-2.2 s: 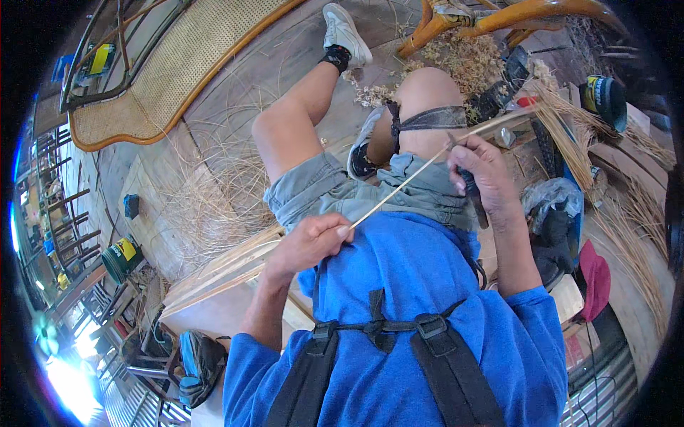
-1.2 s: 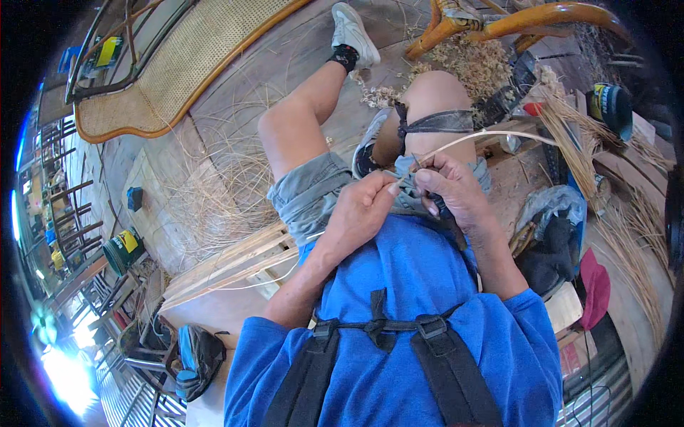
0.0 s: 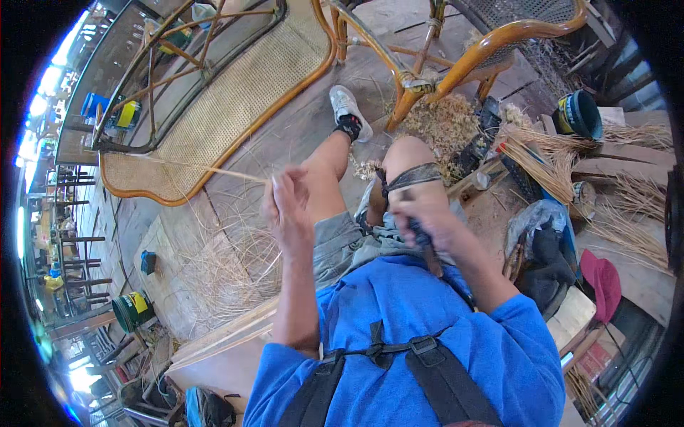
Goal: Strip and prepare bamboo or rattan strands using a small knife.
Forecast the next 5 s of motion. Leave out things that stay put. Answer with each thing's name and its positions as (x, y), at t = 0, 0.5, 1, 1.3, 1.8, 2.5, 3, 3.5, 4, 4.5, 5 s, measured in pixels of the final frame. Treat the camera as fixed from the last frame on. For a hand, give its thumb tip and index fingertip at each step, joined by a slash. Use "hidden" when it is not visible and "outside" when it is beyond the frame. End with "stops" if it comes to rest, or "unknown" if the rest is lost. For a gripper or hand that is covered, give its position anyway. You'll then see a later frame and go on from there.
small knife with black-wrapped handle: (421, 235) (461, 182) (406, 208) (474, 186) (550, 180) (506, 174) (554, 178) (501, 168) (435, 225) (430, 212) (422, 225)
long thin rattan strand: (230, 173) (331, 234) (392, 190) (432, 180) (441, 188) (393, 173) (428, 199) (432, 164) (415, 198) (402, 200) (396, 206)
left hand: (274, 176)/(298, 175) (263, 232)/(282, 236) (367, 215)/(367, 211) (341, 234)/(340, 233) (305, 233)/(303, 236) (322, 228)/(319, 231) (289, 234)/(289, 236) (380, 207)/(385, 212) (403, 210)/(402, 214) (392, 208)/(391, 212) (391, 218)/(392, 219)
right hand: (396, 206)/(394, 216) (470, 147)/(463, 148) (403, 170)/(396, 177) (484, 148)/(477, 149) (571, 152)/(566, 145) (517, 137)/(512, 136) (575, 152)/(570, 151) (509, 148)/(507, 156) (429, 195)/(417, 198) (420, 190)/(414, 186) (410, 200)/(405, 199)

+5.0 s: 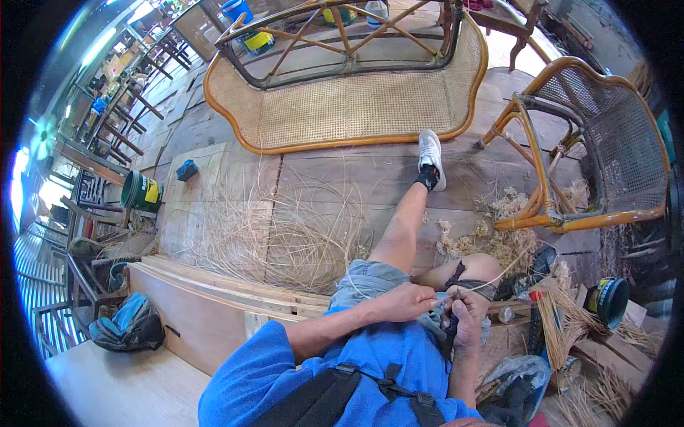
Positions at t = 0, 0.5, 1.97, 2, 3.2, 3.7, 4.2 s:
small knife with black-wrapped handle: (452, 323) (490, 330) (483, 333) (482, 336) (491, 299) (476, 292) (473, 289)
long thin rattan strand: (445, 297) (426, 307) (470, 290) (470, 292) (480, 280) (419, 296) (460, 281)
left hand: (435, 304)/(433, 304) (362, 312)/(361, 319) (456, 298)/(454, 296) (455, 299)/(453, 296) (466, 284)/(454, 296) (329, 308)/(314, 314) (449, 280)/(434, 277)
right hand: (458, 300)/(454, 296) (502, 302)/(497, 299) (482, 330)/(483, 327) (481, 333)/(482, 330) (491, 298)/(491, 304) (474, 293)/(479, 298) (470, 290)/(477, 293)

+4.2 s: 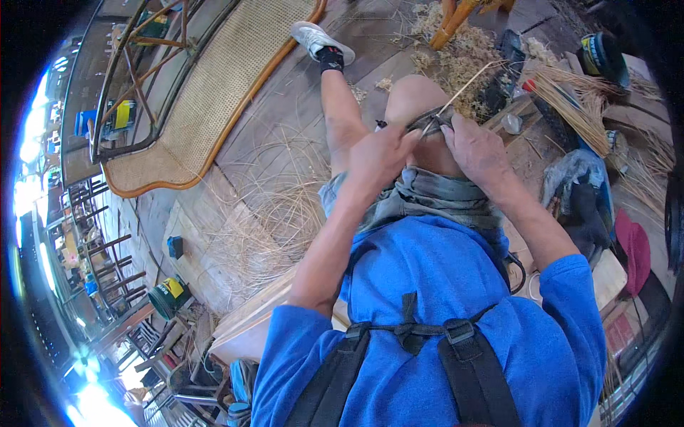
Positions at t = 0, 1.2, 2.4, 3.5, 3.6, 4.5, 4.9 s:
small knife with black-wrapped handle: (449, 126) (445, 197) (421, 230) (441, 207) (448, 200) (429, 223) (440, 207)
long thin rattan strand: (427, 128) (417, 165) (386, 213) (391, 213) (389, 213) (391, 216) (372, 227)
left hand: (415, 137)/(400, 144) (406, 175)/(410, 178) (369, 246)/(369, 243) (361, 256)/(359, 252) (348, 265)/(348, 264) (375, 239)/(377, 241) (321, 282)/(327, 287)
right hand: (446, 130)/(458, 126) (421, 174)/(417, 179) (392, 215)/(390, 214) (419, 181)/(414, 186) (430, 168)/(424, 170) (404, 204)/(400, 203) (417, 179)/(414, 184)

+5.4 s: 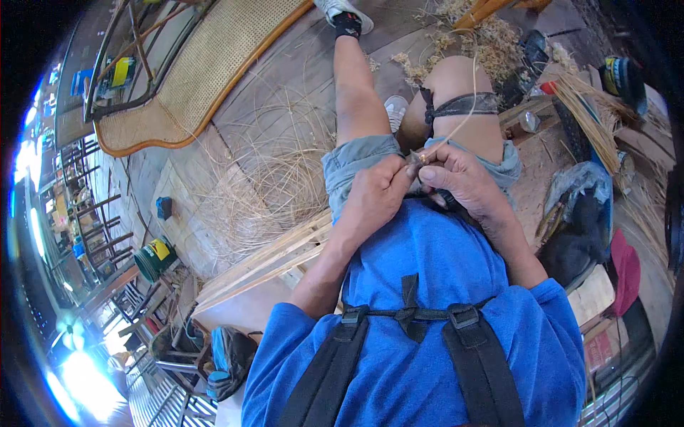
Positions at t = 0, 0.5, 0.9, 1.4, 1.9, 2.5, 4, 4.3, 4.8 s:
small knife with black-wrapped handle: (442, 195) (487, 161) (524, 155) (517, 197) (535, 126) (478, 109) (508, 105) (483, 109) (483, 106)
long thin rattan strand: (419, 160) (418, 164) (470, 148) (476, 165) (457, 115) (429, 134) (446, 112) (446, 119) (455, 117)
left hand: (409, 169)/(405, 174) (384, 194)/(382, 191) (445, 171)/(425, 170) (443, 166)/(426, 163) (449, 122)/(443, 146) (383, 176)/(371, 191) (431, 126)/(424, 148) (431, 136)/(417, 143) (443, 138)/(427, 152)
right hand: (423, 168)/(420, 167) (471, 127)/(463, 124) (516, 118)/(511, 101) (536, 161)/(511, 156) (536, 120)/(525, 123) (471, 112)/(486, 115) (507, 95)/(506, 98) (478, 110)/(489, 112) (475, 112)/(491, 116)

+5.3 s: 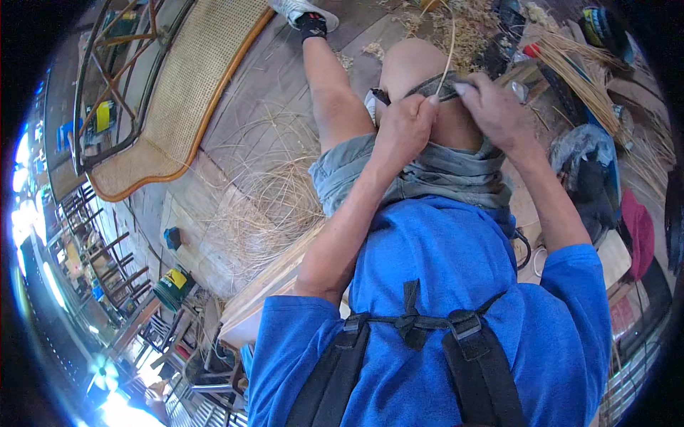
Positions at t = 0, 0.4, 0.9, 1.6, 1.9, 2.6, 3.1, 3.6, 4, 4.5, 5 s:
small knife with black-wrapped handle: (468, 88) (452, 87) (450, 88) (458, 86) (516, 144) (448, 210) (445, 204) (446, 201) (481, 176) (449, 192) (462, 182)
long thin rattan strand: (439, 90) (403, 145) (392, 141) (396, 155) (412, 148) (420, 168) (394, 205) (417, 170) (420, 180) (412, 158) (404, 175)
left hand: (435, 102)/(426, 119) (369, 213)/(360, 227) (325, 197)/(320, 196) (337, 251)/(332, 260) (384, 194)/(386, 196) (398, 200)/(399, 201) (338, 284)/(342, 283) (409, 181)/(406, 173) (380, 229)/(382, 226) (408, 175)/(407, 172) (390, 203)/(389, 197)
right hand: (461, 85)/(472, 82) (444, 92)/(462, 89) (445, 92)/(461, 88) (451, 87)/(468, 85) (504, 100)/(499, 104) (417, 191)/(412, 184) (420, 178)/(419, 183) (417, 170)/(421, 174) (458, 140)/(461, 151) (415, 156)/(415, 159) (427, 152)/(426, 153)

